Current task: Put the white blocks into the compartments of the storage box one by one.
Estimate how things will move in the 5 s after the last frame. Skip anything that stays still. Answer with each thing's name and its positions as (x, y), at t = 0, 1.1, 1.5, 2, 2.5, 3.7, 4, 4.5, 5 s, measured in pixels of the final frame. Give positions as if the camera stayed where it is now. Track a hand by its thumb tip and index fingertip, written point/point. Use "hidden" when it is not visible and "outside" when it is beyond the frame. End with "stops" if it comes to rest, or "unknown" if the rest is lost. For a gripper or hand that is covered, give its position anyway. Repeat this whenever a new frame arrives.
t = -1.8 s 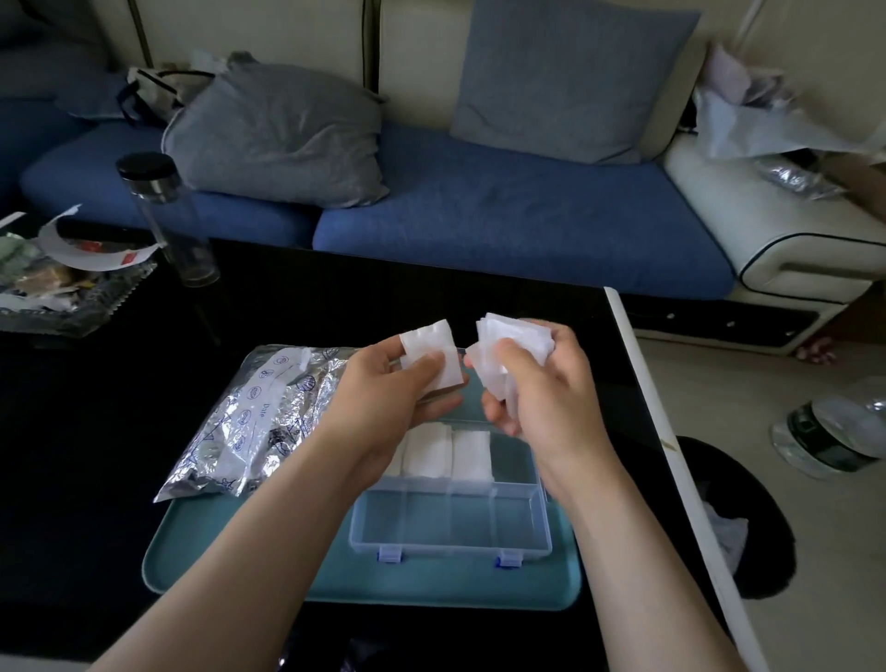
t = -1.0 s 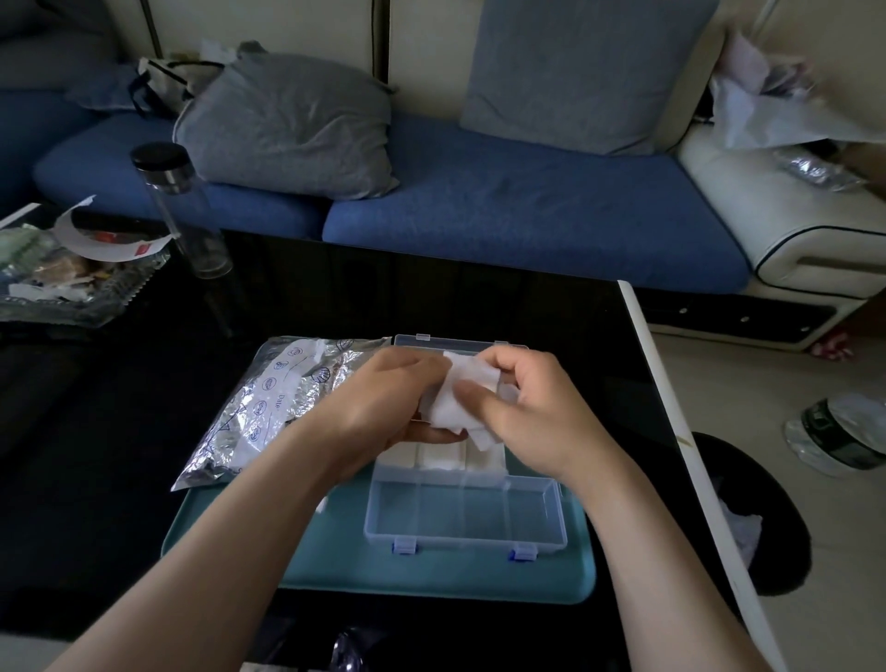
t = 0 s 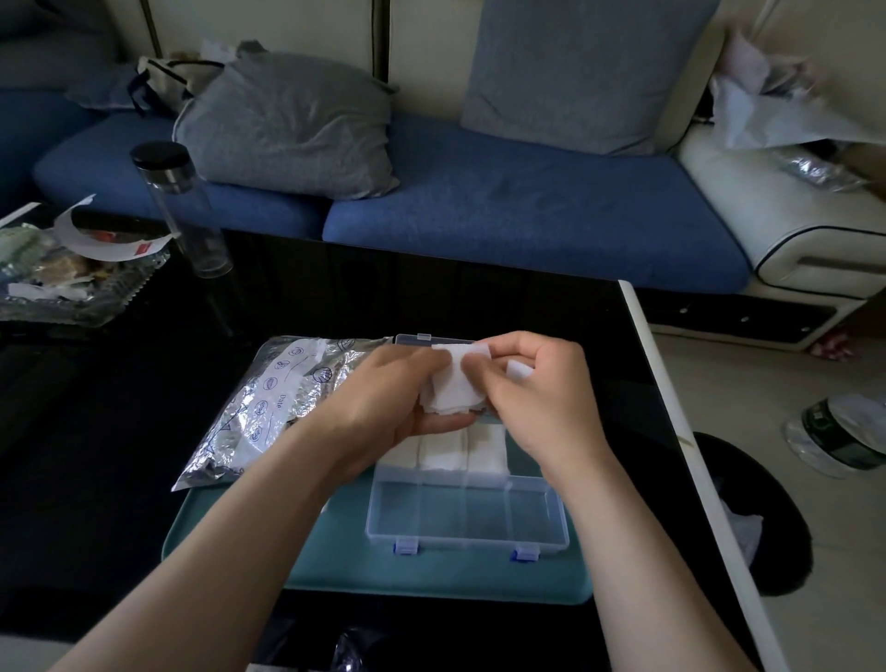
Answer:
stack of white square pads: (455, 378) (429, 357) (429, 355) (440, 372) (440, 380) (447, 383) (454, 390) (472, 369) (458, 372)
left hand: (440, 363)/(467, 372) (422, 348)/(449, 356) (418, 344)/(446, 352) (421, 340)/(443, 356) (427, 392)/(456, 374) (433, 383)/(485, 369) (430, 409)/(474, 396) (442, 362)/(450, 369) (421, 353)/(431, 361)
right hand: (469, 356)/(472, 350) (454, 352)/(442, 356) (462, 354)/(447, 358) (484, 330)/(471, 324) (508, 354)/(509, 307) (454, 358)/(463, 337) (450, 375)/(453, 347) (487, 352)/(475, 329) (465, 358)/(460, 341)

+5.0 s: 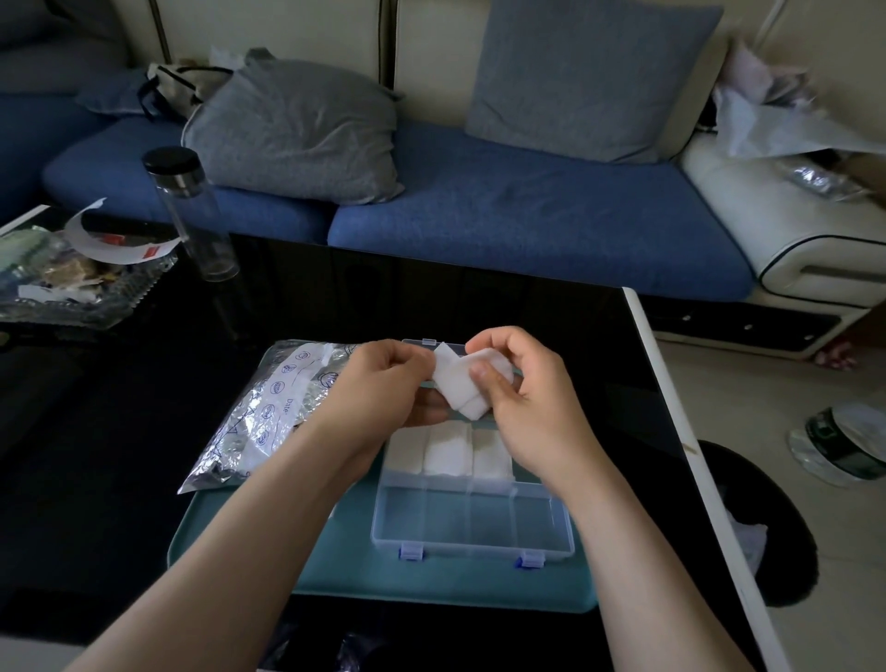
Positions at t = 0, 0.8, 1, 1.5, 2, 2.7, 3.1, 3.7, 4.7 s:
stack of white square pads: (467, 378) (450, 400) (462, 396) (516, 424) (490, 450) (481, 451) stops
stack of white square pads: hidden hidden hidden hidden hidden hidden hidden (335, 406) (361, 394)
silver foil bag: (273, 412) (273, 412) (273, 412) (273, 412) (273, 412) (273, 412) (273, 423) (236, 419) (228, 413)
left hand: (427, 358)/(437, 366) (452, 369)/(445, 362) (451, 351)/(458, 364) (452, 413)/(458, 408) (452, 477)/(454, 437) (391, 382)/(395, 348) (329, 374)/(323, 376) (286, 391)/(292, 376) (337, 399)/(358, 357)
right hand: (472, 364)/(467, 347) (462, 380)/(453, 337) (463, 392)/(462, 333) (532, 406)/(529, 375) (494, 439)/(499, 430) (510, 427)/(494, 448) (406, 405)/(380, 398) (334, 451)/(339, 440) (356, 385)/(357, 364)

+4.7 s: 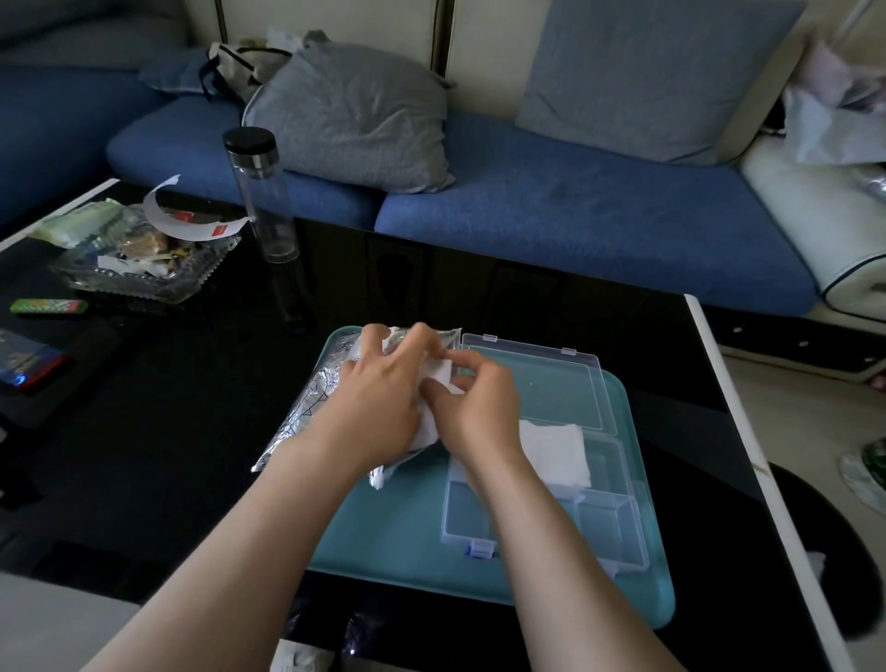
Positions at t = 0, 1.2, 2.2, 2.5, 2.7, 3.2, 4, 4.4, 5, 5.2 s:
stack of white square pads: (433, 387) (443, 379) (488, 371) (524, 354) (554, 345) (588, 350) (569, 351) (569, 343) (559, 363) (558, 382)
left hand: (422, 391)/(436, 349) (423, 399)/(418, 344) (459, 409)/(423, 360) (478, 420)/(477, 347) (511, 353)/(522, 353) (561, 356)/(561, 354) (537, 360)/(535, 345) (540, 360)/(550, 348) (513, 389)/(549, 364) (535, 385)/(571, 376)
right hand: (428, 377)/(432, 356) (442, 381)/(441, 376) (490, 367)/(487, 377) (523, 346)/(521, 340) (552, 340)/(545, 331) (612, 342)/(583, 354) (570, 353)/(588, 341) (582, 338)/(582, 346) (570, 358)/(569, 351) (550, 382)/(555, 376)

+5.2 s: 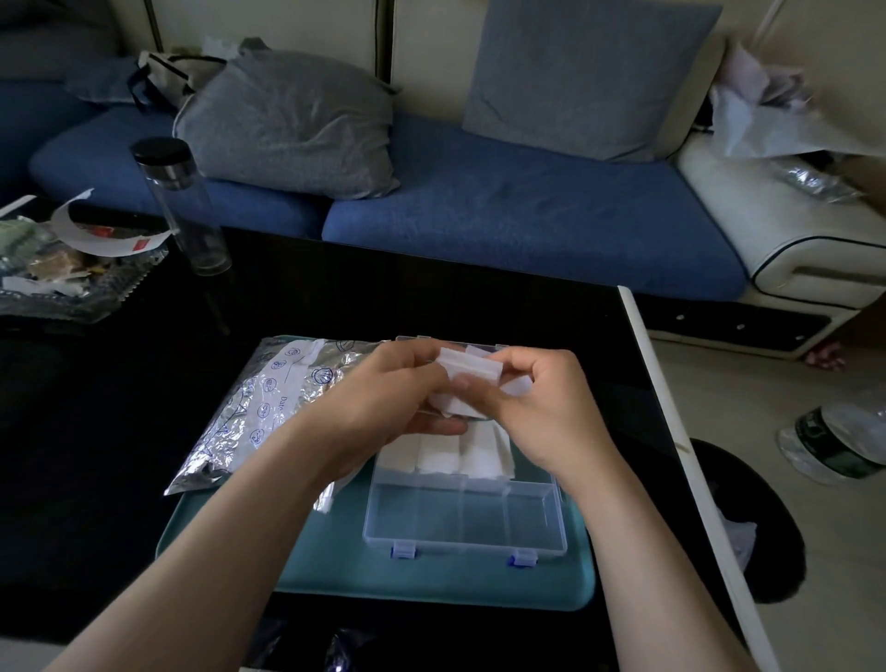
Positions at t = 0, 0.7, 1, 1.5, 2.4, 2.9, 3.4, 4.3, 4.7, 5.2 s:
stack of white square pads: (467, 378) (457, 369) (457, 369) (456, 363) (451, 368) (466, 364) (460, 367) (502, 346) (458, 358) (442, 366)
left hand: (445, 382)/(480, 371) (433, 364)/(462, 358) (438, 368)/(464, 355) (427, 358)/(452, 350) (437, 371)/(471, 367) (433, 359)/(462, 363) (432, 350)/(466, 357) (396, 330)/(418, 336) (442, 346)/(439, 348) (430, 375)/(471, 366)
right hand: (457, 379)/(464, 372) (481, 353)/(484, 318) (468, 359)/(484, 307) (525, 340)/(521, 328) (474, 364)/(475, 356) (499, 348)/(484, 335) (468, 367)/(486, 334) (517, 346)/(519, 324) (469, 367)/(471, 348) (418, 408)/(438, 362)

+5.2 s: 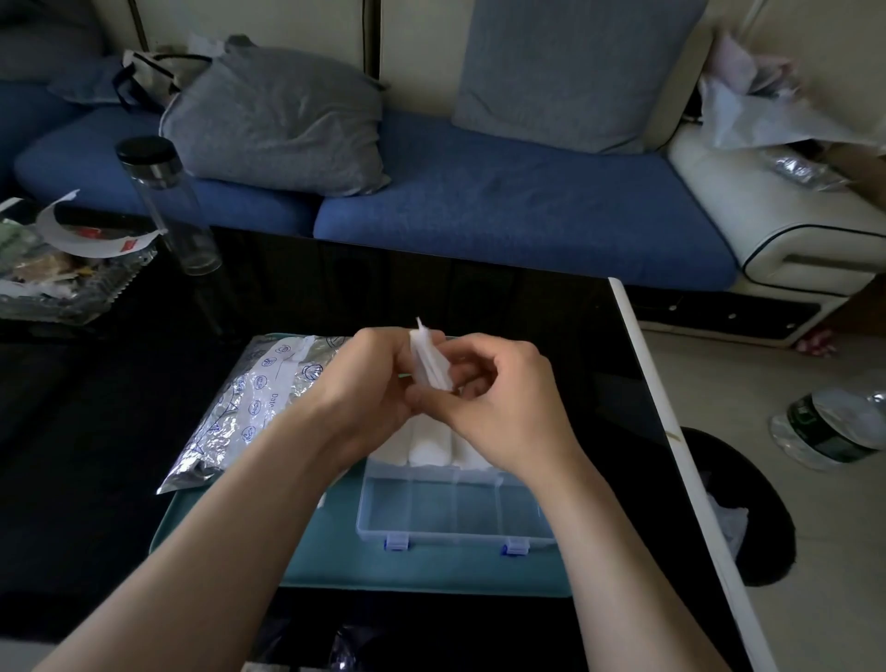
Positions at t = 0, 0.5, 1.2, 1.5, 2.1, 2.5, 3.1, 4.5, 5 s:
stack of white square pads: (431, 359) (422, 373) (429, 375) (447, 379) (535, 412) (515, 436) (509, 450) (518, 457) (518, 457)
stack of white square pads: hidden hidden hidden hidden hidden hidden hidden (367, 399) (349, 391)
left hand: (419, 368)/(459, 358) (412, 311)/(458, 368) (416, 309)/(473, 360) (436, 317)/(478, 374) (465, 435)/(469, 408) (469, 469)/(490, 420) (469, 463)/(482, 419) (319, 396)/(317, 369) (324, 367)/(300, 368)
right hand: (406, 401)/(426, 355) (406, 412)/(444, 315) (409, 411)/(414, 326) (427, 367)/(428, 333) (542, 411)/(535, 386) (519, 439)/(529, 417) (538, 428)/(527, 425) (372, 407)/(381, 374) (364, 396)/(361, 374)

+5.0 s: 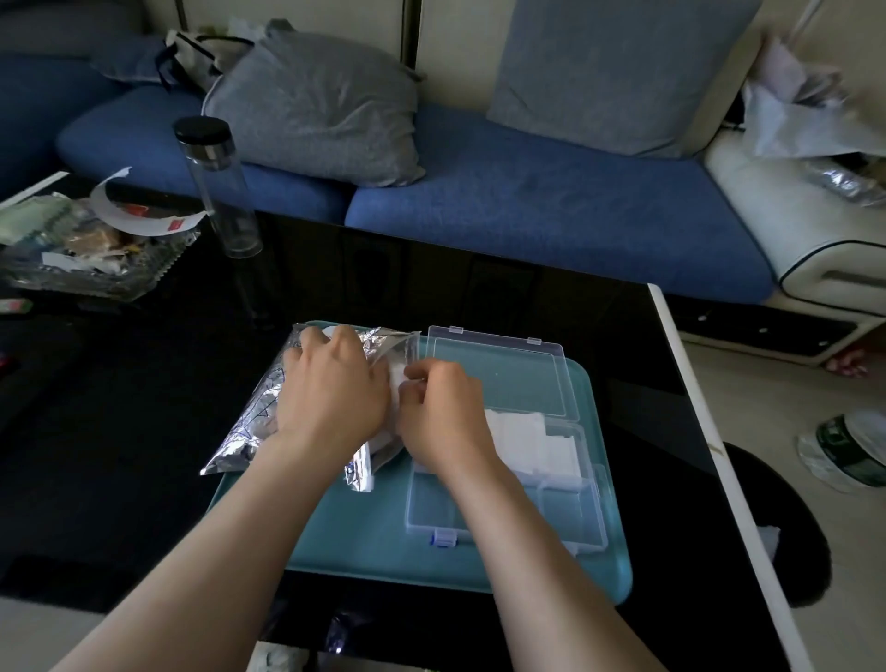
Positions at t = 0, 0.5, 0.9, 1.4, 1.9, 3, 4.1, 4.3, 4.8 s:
stack of white square pads: (397, 384) (387, 374) (403, 377) (407, 368) (443, 373) (503, 346) (497, 346) (491, 339) (495, 347)
left hand: (376, 358)/(350, 357) (351, 334)/(334, 350) (378, 347)/(341, 352) (364, 356)/(345, 370) (392, 349)/(350, 333) (492, 329)/(486, 339) (485, 331)/(505, 346) (471, 330)/(485, 339) (472, 323)/(487, 336)
right hand: (414, 390)/(408, 367) (398, 397)/(390, 402) (416, 378)/(408, 361) (396, 371)/(404, 377) (470, 379)/(465, 379) (559, 350)/(558, 331) (492, 381)/(508, 348) (487, 383)/(509, 367) (505, 373)/(511, 331)

